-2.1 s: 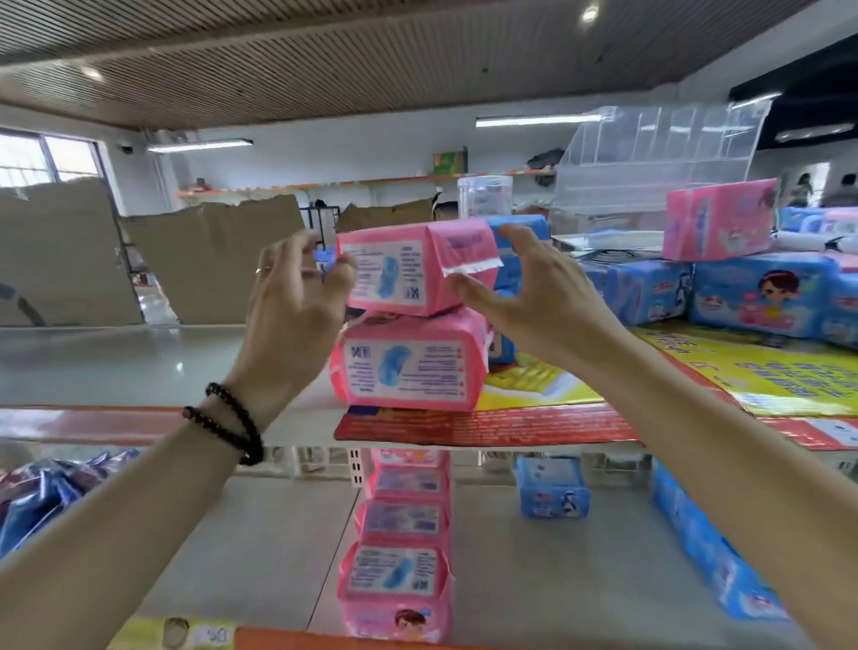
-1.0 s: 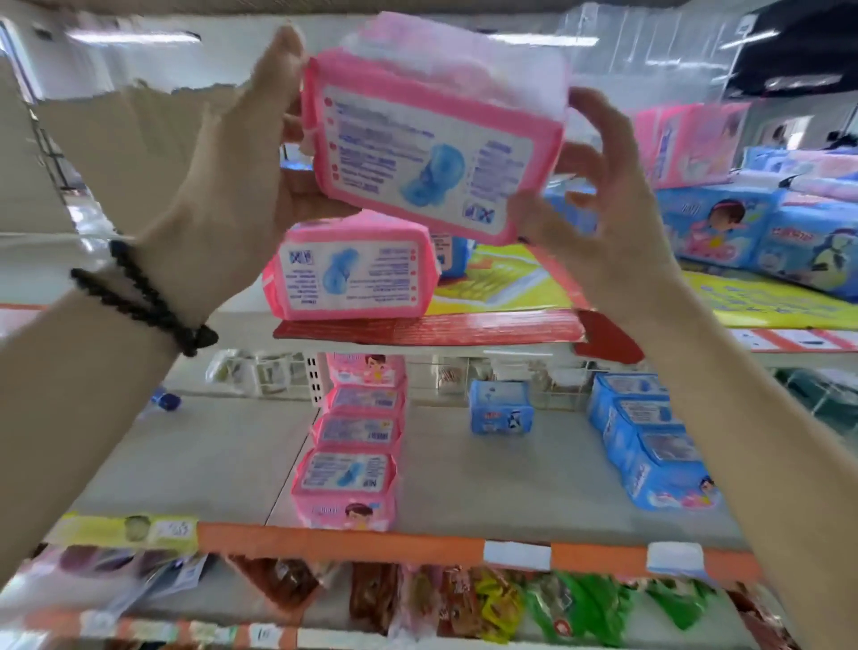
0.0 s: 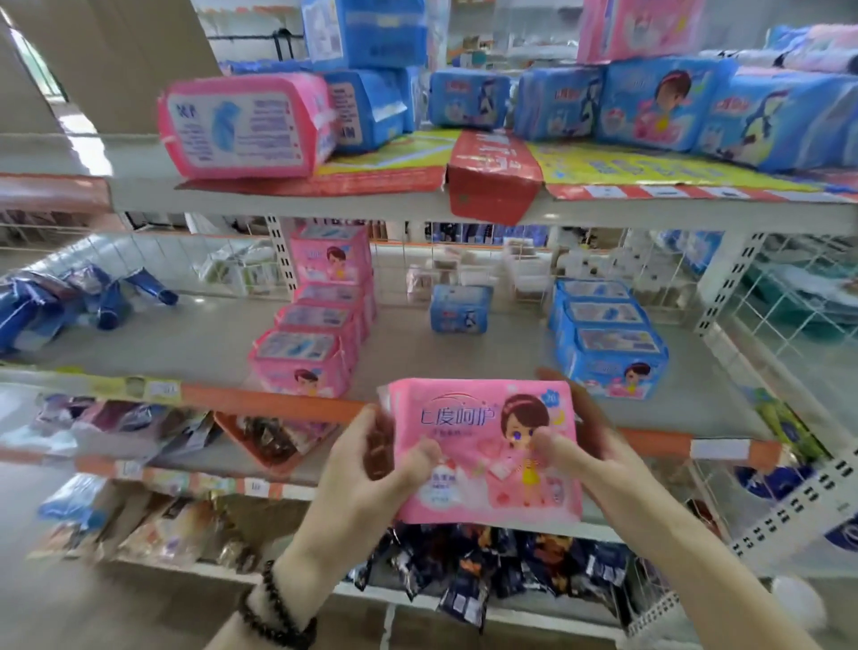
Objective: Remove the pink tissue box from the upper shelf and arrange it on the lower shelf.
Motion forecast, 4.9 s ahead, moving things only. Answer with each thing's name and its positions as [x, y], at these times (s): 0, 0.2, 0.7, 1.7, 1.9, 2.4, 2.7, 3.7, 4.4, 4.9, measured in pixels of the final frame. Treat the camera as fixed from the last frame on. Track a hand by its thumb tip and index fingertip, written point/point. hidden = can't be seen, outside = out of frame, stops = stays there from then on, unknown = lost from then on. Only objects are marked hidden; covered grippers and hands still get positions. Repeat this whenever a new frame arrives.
pink tissue pack with cartoon girl: [484, 450] [488, 464] [410, 452] [291, 378] [297, 351] [311, 319] [306, 294] [326, 281] [326, 271] [318, 274]
left hand: [440, 454]/[424, 424] [436, 469]/[410, 430] [383, 466]/[380, 431] [269, 382]/[280, 372] [276, 355]/[283, 348] [286, 327]/[292, 314] [281, 303]/[283, 282] [302, 287]/[300, 282] [302, 287]/[287, 256] [284, 292]/[259, 268]
right hand: [540, 452]/[534, 373] [545, 464]/[543, 399] [467, 450]/[514, 370] [314, 374]/[311, 373] [323, 350]/[321, 330] [337, 317]/[335, 308] [331, 293]/[328, 291] [345, 281]/[352, 287] [342, 283]/[359, 279] [322, 310]/[358, 277]

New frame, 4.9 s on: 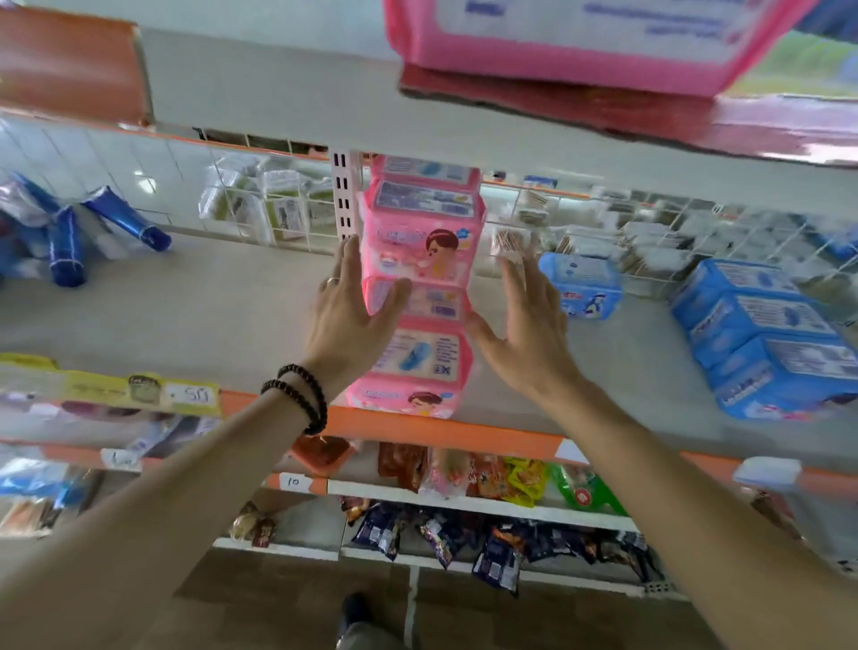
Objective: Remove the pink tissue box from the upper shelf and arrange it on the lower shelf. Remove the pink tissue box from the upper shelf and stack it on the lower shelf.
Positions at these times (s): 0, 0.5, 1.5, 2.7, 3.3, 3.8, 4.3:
pink tissue pack with cartoon girl: [590, 40] [590, 40] [590, 40] [590, 40] outside outside hidden
left hand: [408, 278]/[352, 228] [611, 463]/[542, 369] [800, 480]/[747, 345] unknown
right hand: [460, 305]/[502, 252] [630, 464]/[649, 382] [845, 467]/[843, 371] unknown

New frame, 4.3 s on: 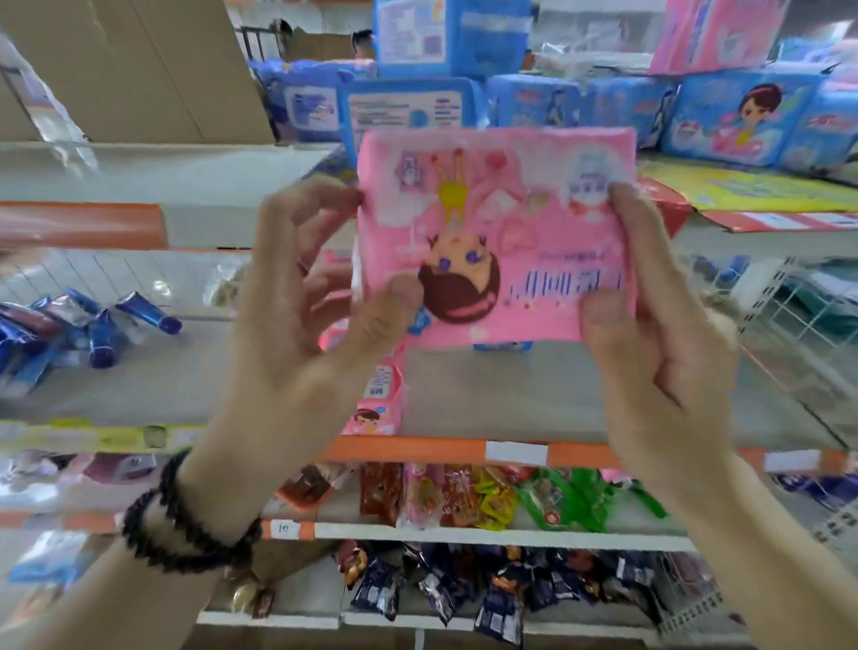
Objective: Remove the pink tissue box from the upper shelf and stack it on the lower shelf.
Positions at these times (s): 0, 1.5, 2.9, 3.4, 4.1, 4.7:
pink tissue pack with cartoon girl: [496, 235] [580, 488] [585, 469] [595, 475] [562, 485] [428, 418]
left hand: [410, 284]/[362, 207] [579, 454]/[535, 380] [550, 474]/[515, 423] [585, 500]/[550, 469] [548, 514]/[518, 485] [418, 438]/[409, 421]
right hand: [600, 289]/[619, 199] [611, 501]/[580, 432] [645, 482]/[650, 410] [644, 451]/[619, 429] [615, 455]/[618, 397] [456, 409]/[461, 383]

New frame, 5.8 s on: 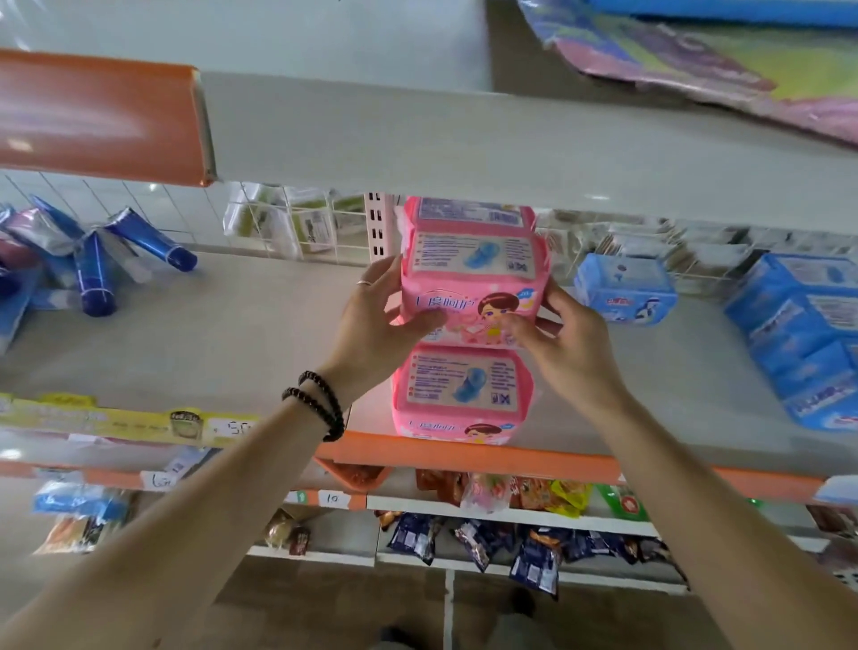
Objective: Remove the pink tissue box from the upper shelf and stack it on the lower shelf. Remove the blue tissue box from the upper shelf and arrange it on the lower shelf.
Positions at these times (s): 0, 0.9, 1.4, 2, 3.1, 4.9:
left hand: [443, 315]/[437, 271] [436, 314]/[416, 266] [439, 320]/[421, 261] [447, 352]/[403, 282] outside outside
right hand: [501, 319]/[510, 282] [502, 311]/[511, 276] [501, 323]/[519, 280] [519, 365]/[573, 299] unknown

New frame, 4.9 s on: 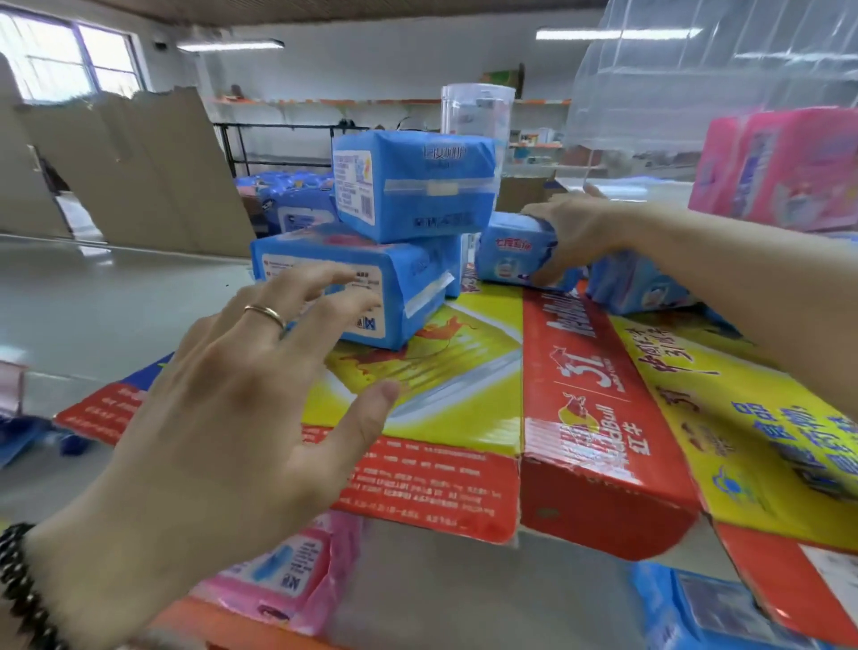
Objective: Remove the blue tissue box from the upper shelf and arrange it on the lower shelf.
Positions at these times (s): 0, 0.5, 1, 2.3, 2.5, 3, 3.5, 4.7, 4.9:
small blue tissue pack: [523, 251] [627, 279] hidden outside outside outside outside [482, 541] [488, 534]
right hand: [533, 290]/[531, 241] [599, 387]/[632, 225] unknown

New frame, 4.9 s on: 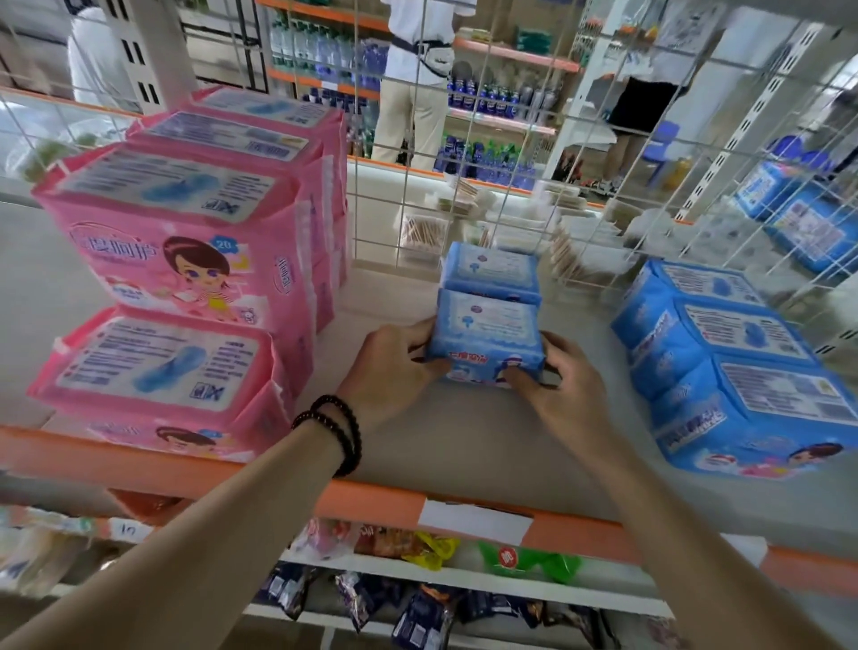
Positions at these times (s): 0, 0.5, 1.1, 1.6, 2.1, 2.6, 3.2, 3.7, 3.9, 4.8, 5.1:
left hand: [450, 360]/[452, 313] [452, 345]/[455, 309] [449, 342]/[451, 313] [465, 424]/[447, 336] outside/[632, 487] unknown
right hand: [507, 369]/[522, 333] [512, 352]/[524, 321] [511, 354]/[520, 322] [524, 421]/[577, 353] outside/[840, 462] unknown

